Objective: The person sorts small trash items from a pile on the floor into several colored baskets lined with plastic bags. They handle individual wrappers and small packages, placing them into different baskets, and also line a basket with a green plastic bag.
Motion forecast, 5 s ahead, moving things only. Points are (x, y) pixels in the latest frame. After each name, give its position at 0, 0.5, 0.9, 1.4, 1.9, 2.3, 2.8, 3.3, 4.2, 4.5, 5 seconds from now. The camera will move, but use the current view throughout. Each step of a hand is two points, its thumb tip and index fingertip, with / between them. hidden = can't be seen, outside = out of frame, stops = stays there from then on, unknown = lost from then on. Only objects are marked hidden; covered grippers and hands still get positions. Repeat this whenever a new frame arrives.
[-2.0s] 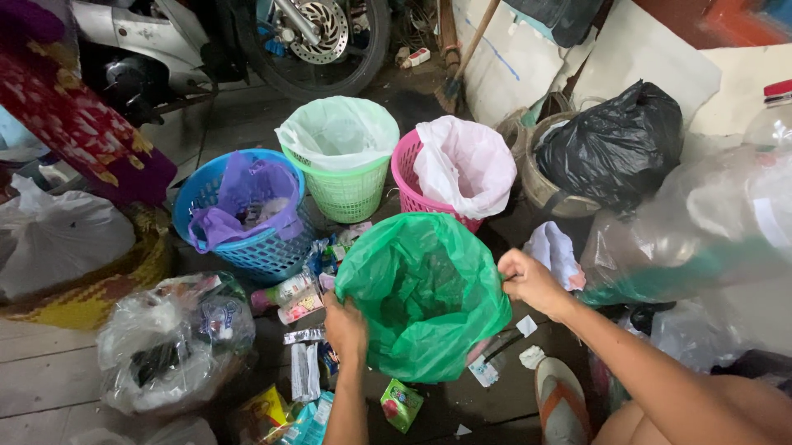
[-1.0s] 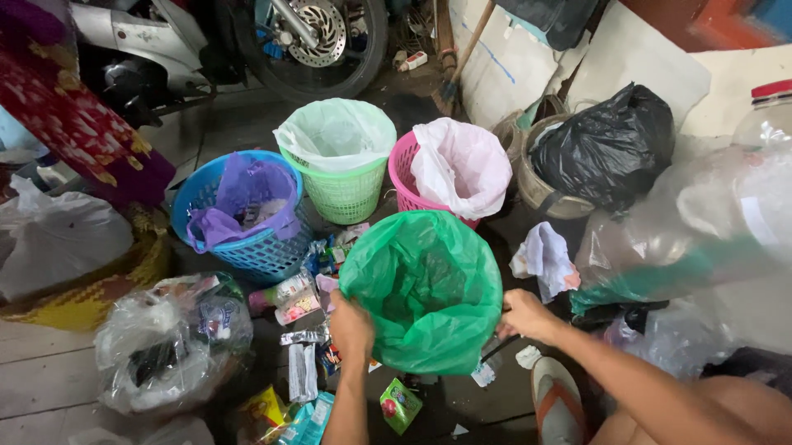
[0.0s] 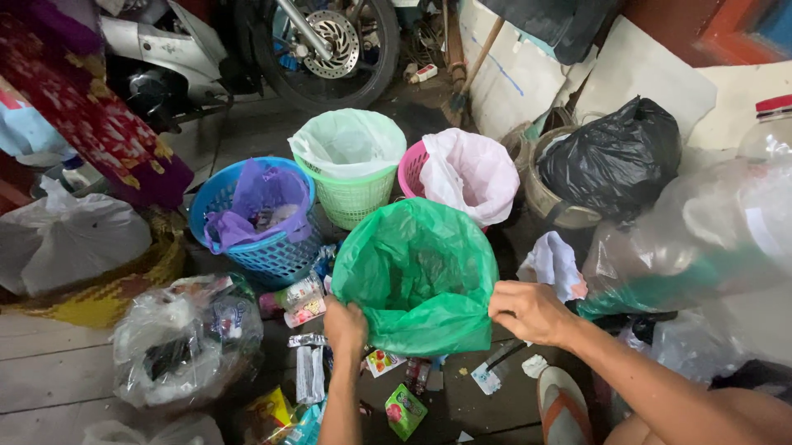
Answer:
dusty pink basket with green bag liner: (415, 277) (443, 273) (457, 274) (491, 277) (518, 280) (519, 281) (529, 271) stops
blue basket with purple bag liner: (256, 218) (256, 218) (256, 218) (256, 218) (256, 218) (256, 218) (256, 218) (264, 214) (288, 219) (327, 261) (356, 319)
left hand: (349, 307)/(342, 305) (377, 296)/(363, 287) (395, 283)/(374, 267) (437, 294)/(407, 277) (473, 301)/(451, 277) (443, 290)/(433, 275) (293, 278)/(281, 277) (245, 249)/(239, 261) (243, 278)/(225, 282) (256, 314)/(243, 312) (270, 364)/(271, 345)
right hand: (490, 315)/(500, 319) (512, 283)/(520, 265) (522, 278)/(536, 260) (562, 273)/(561, 265) (580, 282)/(585, 274) (559, 267)/(567, 236) (413, 244)/(412, 224) (314, 209)/(327, 209) (332, 214)/(346, 203) (380, 264)/(388, 231) (430, 308)/(433, 296)

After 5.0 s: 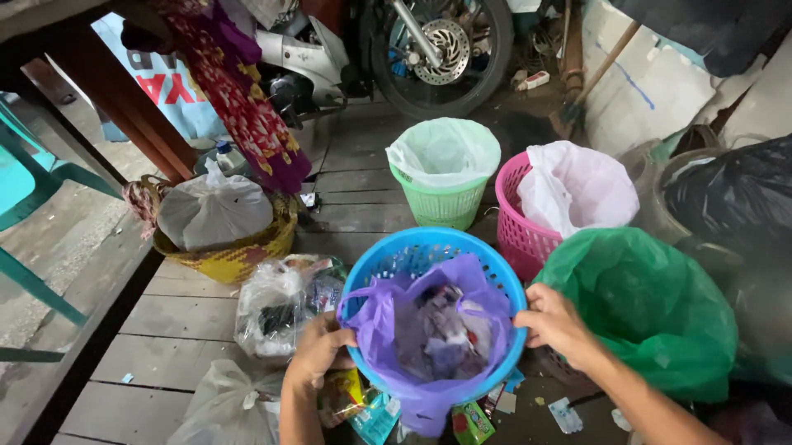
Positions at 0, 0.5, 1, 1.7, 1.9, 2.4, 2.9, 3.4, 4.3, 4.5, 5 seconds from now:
dusty pink basket with green bag liner: (637, 314) (637, 314) (637, 314) (637, 314) (637, 314) (637, 314) (637, 314) (637, 314) (637, 314) (637, 314) (634, 330)
blue basket with purple bag liner: (433, 319) (471, 357) (472, 327) stops
light green basket with white bag liner: (444, 168) (444, 168) (444, 168) (441, 164) (418, 152) (342, 192) stops
bright pink basket with white bag liner: (563, 203) (563, 203) (563, 203) (563, 203) (563, 203) (563, 203) (563, 203) (559, 204) (442, 169) stops
left hand: (357, 341)/(359, 324) (400, 384)/(392, 373) (390, 281)/(394, 282) (418, 191)/(416, 202) (398, 195)/(395, 206) (329, 226)/(327, 239) (421, 223)/(414, 223) (512, 216)/(493, 215) (413, 191)/(403, 196) (426, 198)/(415, 206) (556, 279)/(547, 277)
right hand: (514, 322)/(519, 311) (547, 349)/(567, 356) (496, 250)/(502, 254) (468, 186)/(482, 187) (452, 182)/(464, 178) (376, 199)/(389, 197) (509, 177)/(512, 170) (629, 210)/(631, 204) (492, 183)/(496, 163) (526, 193)/(517, 174) (626, 254)/(611, 232)

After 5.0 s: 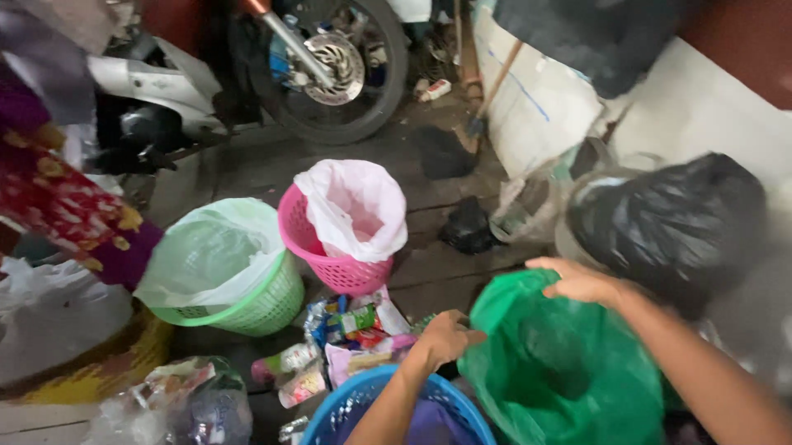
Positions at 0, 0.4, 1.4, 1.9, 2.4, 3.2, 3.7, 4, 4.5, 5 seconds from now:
dusty pink basket with green bag liner: (563, 365) (546, 341) (468, 236) stops
blue basket with purple bag liner: (402, 414) (402, 414) (402, 414) outside (497, 409) (506, 368) (546, 355) (534, 354) stops
left hand: (480, 336)/(472, 331) (454, 330)/(449, 327) (420, 279)/(405, 266) outside/(338, 418) (402, 399)/(395, 380) (429, 362)/(421, 345) (467, 363)/(465, 350) (468, 388)/(451, 363) (441, 433)/(439, 412) outside
right hand: (544, 294)/(527, 268) (600, 311)/(610, 285) (526, 240)/(540, 210) (491, 426)/(483, 414) (574, 365)/(574, 357) (563, 323)/(557, 303) (600, 309)/(583, 279) (583, 326)/(565, 292) (533, 422)/(514, 417) outside

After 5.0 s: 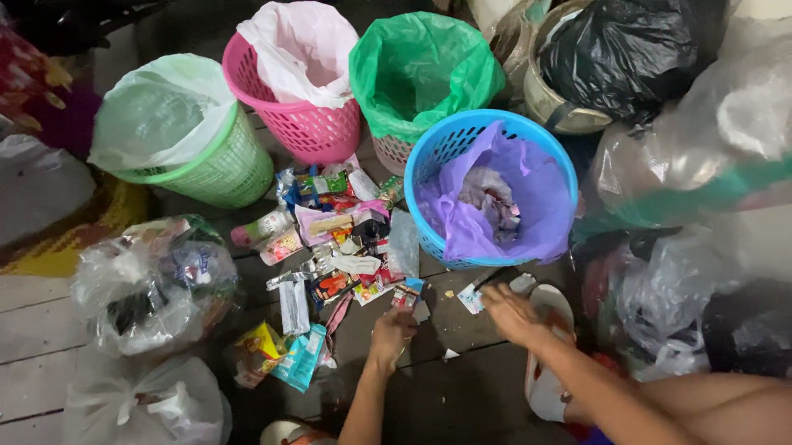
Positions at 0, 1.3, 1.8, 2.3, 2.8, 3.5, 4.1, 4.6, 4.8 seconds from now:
thin black stick-like tool: (485, 279) (462, 302) (447, 311) hidden hidden hidden hidden hidden hidden
crumpled white tissue: (522, 283) (522, 283) (522, 283) (522, 283) (522, 283) (522, 283) (495, 310) (453, 320) (432, 320)
left hand: (409, 323)/(412, 310) (415, 343)/(420, 333) (436, 341)/(434, 335) (411, 354)/(423, 343) (407, 361)/(420, 344) (409, 347)/(419, 333) (403, 342)/(415, 330) (389, 350)/(393, 336) (390, 350)/(394, 334)
right hand: (497, 312)/(481, 302) (464, 317)/(468, 316) (451, 320)/(457, 319) (527, 302)/(515, 284) (512, 284)/(523, 292) (504, 292)/(510, 290) (511, 315)/(500, 301) (465, 330)/(443, 301) (448, 325)/(438, 317)

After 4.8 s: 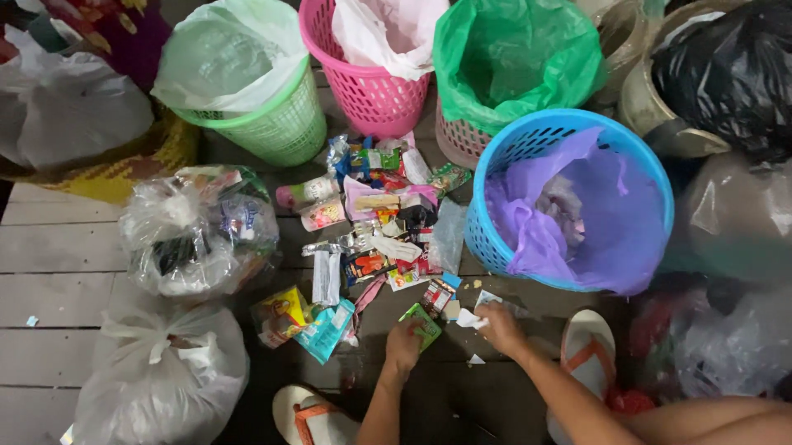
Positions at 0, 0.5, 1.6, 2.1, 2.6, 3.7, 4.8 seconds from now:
small green sachet: (421, 325) (422, 324) (440, 305) (396, 286) (411, 294) stops
crumpled white tissue: (470, 319) (465, 322) (460, 308) (457, 275) (530, 230) (582, 226) hidden
long white paper scrap: (396, 248) (396, 248) (396, 248) (396, 248) (396, 248) (401, 246) (563, 185)
left hand: (417, 337)/(424, 321) (416, 331)/(399, 314) (429, 305)/(425, 299) (453, 280)/(450, 270) (483, 244)/(481, 224) (386, 278)/(390, 267) (493, 250)/(512, 220)
right hand: (482, 326)/(473, 315) (467, 321)/(465, 309) (453, 303)/(462, 294) (459, 276)/(463, 261) (536, 233)/(545, 213) (425, 271)/(411, 264) (572, 226)/(574, 224)

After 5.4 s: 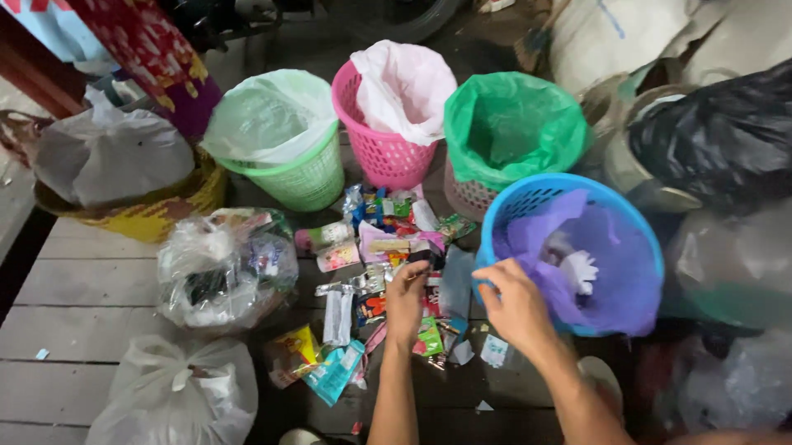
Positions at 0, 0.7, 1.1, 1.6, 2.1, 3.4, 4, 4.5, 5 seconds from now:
black and orange wrapper: (372, 308) (383, 301) (386, 299) (374, 305) stops
small clear plastic pouch: (455, 282) (455, 282) (455, 282) (455, 282) (455, 276) (441, 354) (430, 343) (433, 327) (432, 312)
left hand: (422, 278)/(427, 263) (389, 319)/(389, 306) (389, 339)/(397, 323) (386, 326)/(378, 347) (386, 341)/(362, 333) (422, 328)/(423, 320) (425, 323)/(411, 291) (418, 319)/(426, 300) (429, 318)/(419, 290)
right hand: (484, 287)/(475, 275) (423, 302)/(403, 283) (419, 298)/(406, 279) (450, 323)/(443, 313) (449, 327)/(449, 294) (445, 327)/(440, 318) (439, 325)/(438, 303) (447, 315)/(436, 313) (443, 315)/(441, 295)

